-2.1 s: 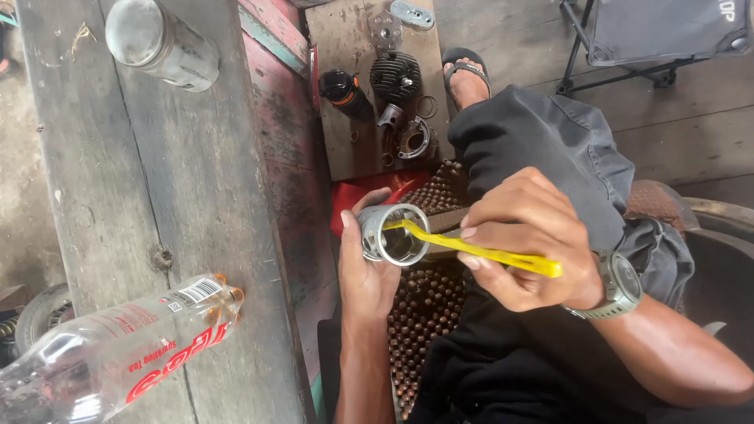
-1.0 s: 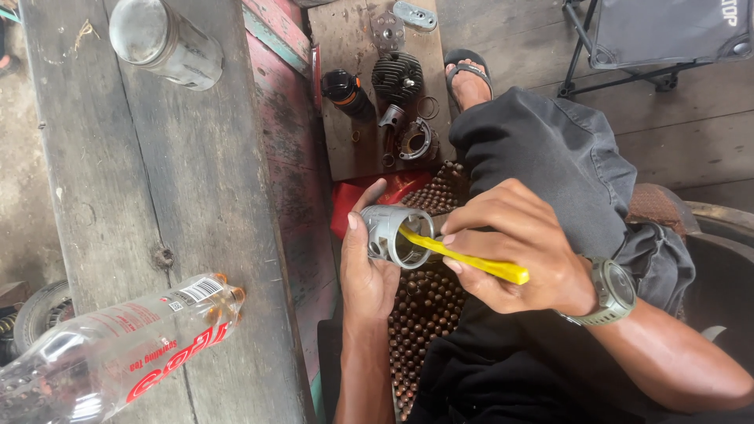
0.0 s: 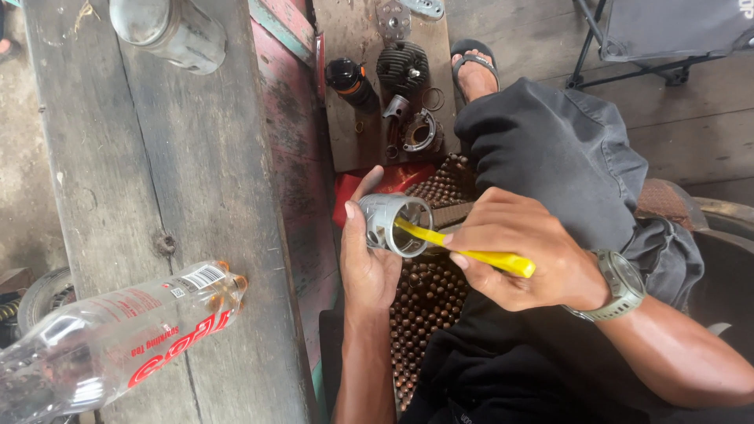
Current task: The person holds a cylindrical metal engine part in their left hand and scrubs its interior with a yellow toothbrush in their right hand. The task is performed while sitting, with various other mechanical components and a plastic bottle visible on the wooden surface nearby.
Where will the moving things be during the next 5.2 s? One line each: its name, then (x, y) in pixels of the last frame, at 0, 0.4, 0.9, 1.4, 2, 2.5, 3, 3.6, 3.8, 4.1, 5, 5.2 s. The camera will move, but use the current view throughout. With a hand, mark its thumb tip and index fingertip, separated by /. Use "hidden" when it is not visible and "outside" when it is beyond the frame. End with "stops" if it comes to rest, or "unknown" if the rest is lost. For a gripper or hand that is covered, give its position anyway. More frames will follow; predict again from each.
silver metal piston: (396, 224) (387, 227) (387, 229) (387, 228) (383, 227) (381, 228) (378, 231) (366, 228) (361, 226) (358, 223) (356, 224) (363, 229)
yellow toothbrush: (463, 247) (504, 246) (453, 269) (451, 272) (440, 275) (439, 275) (457, 277) (478, 265) (483, 258) (487, 251) (454, 266) (440, 280)
left hand: (348, 205)/(380, 169) (339, 206)/(377, 170) (342, 206)/(386, 182) (338, 204)/(387, 180) (334, 203)/(387, 181) (332, 204)/(382, 182) (333, 209)/(370, 183) (322, 212)/(351, 180) (317, 213)/(344, 178) (317, 212)/(340, 179) (321, 220)/(335, 181) (333, 222)/(346, 186)
right hand: (462, 259)/(447, 245) (500, 251)/(497, 242) (456, 276)/(438, 263) (466, 285)/(434, 270) (444, 284)/(427, 275) (443, 287)/(427, 275) (471, 290)/(444, 279) (493, 274)/(470, 270) (501, 272)/(481, 262) (497, 267)/(491, 253) (457, 281)/(447, 270) (433, 292)/(416, 273)

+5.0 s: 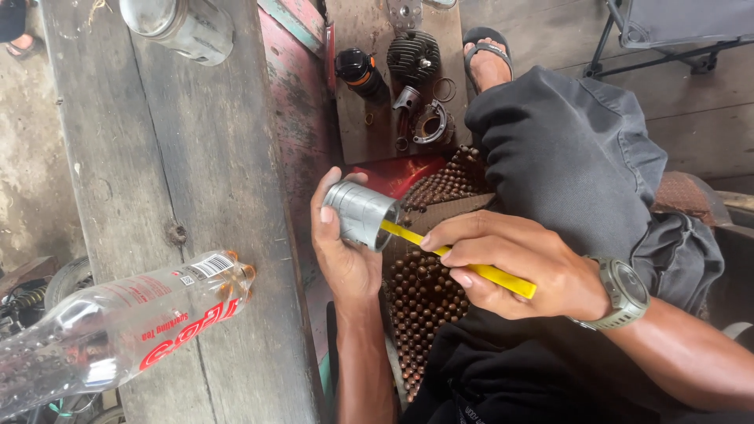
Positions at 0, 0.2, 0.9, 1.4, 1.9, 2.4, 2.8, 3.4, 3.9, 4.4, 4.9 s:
silver metal piston: (360, 216) (367, 220) (350, 219) (356, 221) (354, 222) (354, 220) (345, 216) (345, 215) (372, 208) (347, 207) (348, 213)
yellow toothbrush: (457, 258) (443, 272) (430, 272) (431, 279) (429, 280) (439, 268) (467, 237) (446, 253) (437, 245) (373, 185) (413, 210)
left hand: (325, 212)/(339, 173) (336, 213)/(351, 177) (319, 215)/(326, 179) (332, 207)/(340, 185) (325, 210)/(338, 188) (320, 210)/(335, 184) (298, 210)/(320, 180) (296, 207)/(324, 178) (336, 202)/(349, 179) (299, 208)/(322, 194) (298, 214)/(326, 192)
right hand: (460, 273)/(449, 261) (435, 284)/(418, 264) (432, 283)/(415, 270) (427, 283)/(410, 277) (425, 281)/(406, 274) (442, 271)/(428, 272) (480, 247)/(466, 250) (456, 268)/(451, 260) (434, 260)/(431, 243) (367, 198)/(361, 180) (412, 219)/(406, 204)

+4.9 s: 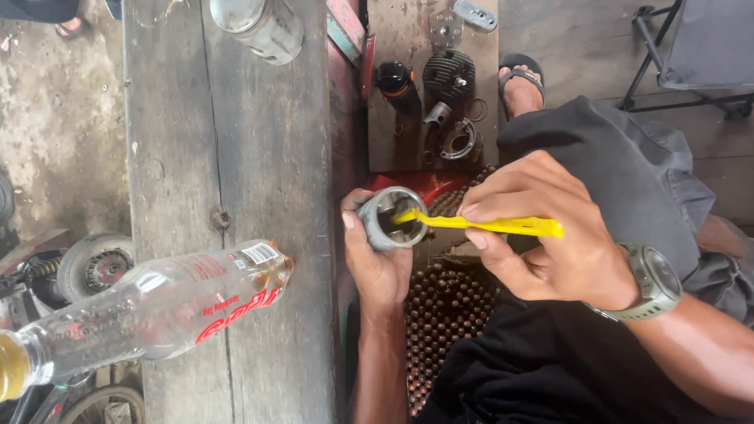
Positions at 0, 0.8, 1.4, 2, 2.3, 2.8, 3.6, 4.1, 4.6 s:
silver metal piston: (392, 219) (389, 219) (390, 210) (380, 231) (375, 231) (370, 229) (375, 226) (393, 218) (400, 209)
yellow toothbrush: (477, 223) (541, 199) (511, 183) (533, 177) (528, 204) (495, 228) (496, 233) (521, 201) (478, 235)
left hand: (346, 215)/(372, 197) (342, 214)/(376, 193) (351, 217)/(373, 185) (343, 205)/(399, 189) (351, 208)/(399, 190) (345, 209)/(391, 184) (342, 207)/(391, 184) (352, 206)/(389, 177) (360, 205)/(385, 176)
right hand: (476, 232)/(469, 217) (543, 204)/(557, 189) (535, 193)/(544, 181) (533, 176)/(550, 165) (523, 204)/(538, 184) (490, 236)/(501, 223) (494, 236)/(509, 247) (525, 210)/(547, 192) (471, 248)/(472, 234)

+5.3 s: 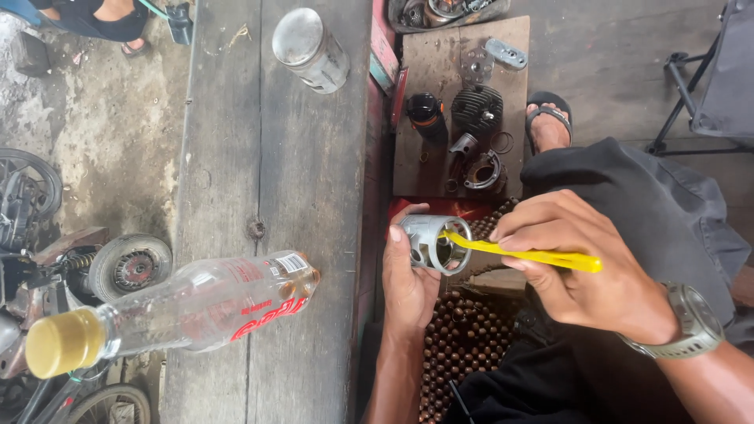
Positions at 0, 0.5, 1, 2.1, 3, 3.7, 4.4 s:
yellow toothbrush: (518, 252) (528, 256) (523, 258) (524, 261) (508, 269) stops
right hand: (520, 259)/(507, 247) (509, 259)/(510, 248) (506, 266)/(505, 251) (506, 263)/(510, 251) (490, 271)/(491, 261) stops

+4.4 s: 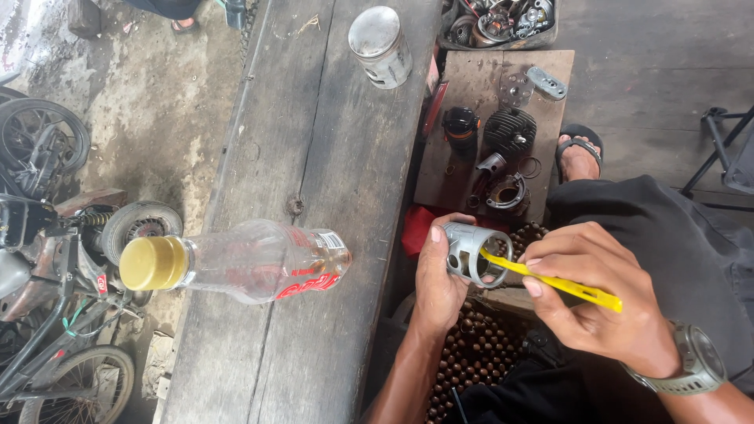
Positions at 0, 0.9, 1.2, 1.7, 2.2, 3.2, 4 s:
yellow toothbrush: (549, 279) (550, 277) (550, 281) (554, 281) (560, 280) (561, 280) (568, 279)
right hand: (530, 279)/(534, 269) (530, 278)/(534, 267) (530, 280)/(534, 270) (532, 280)/(537, 268) (538, 281)/(546, 268) (536, 279)/(545, 266) (546, 275)/(556, 264)

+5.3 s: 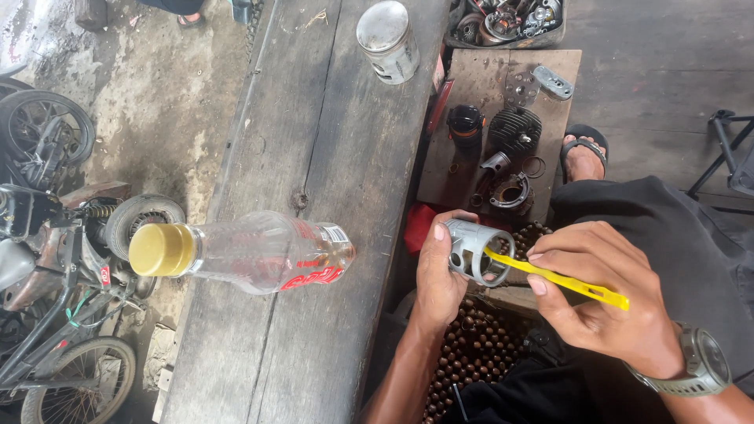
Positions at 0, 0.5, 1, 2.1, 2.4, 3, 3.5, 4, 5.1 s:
right hand: (534, 274)/(535, 265) (537, 274)/(539, 267) (538, 274)/(543, 267) (538, 276)/(540, 264) (539, 275)/(538, 263) (546, 276)/(551, 264) (547, 277)/(550, 263) (550, 279)/(553, 264) (542, 277)/(543, 261)

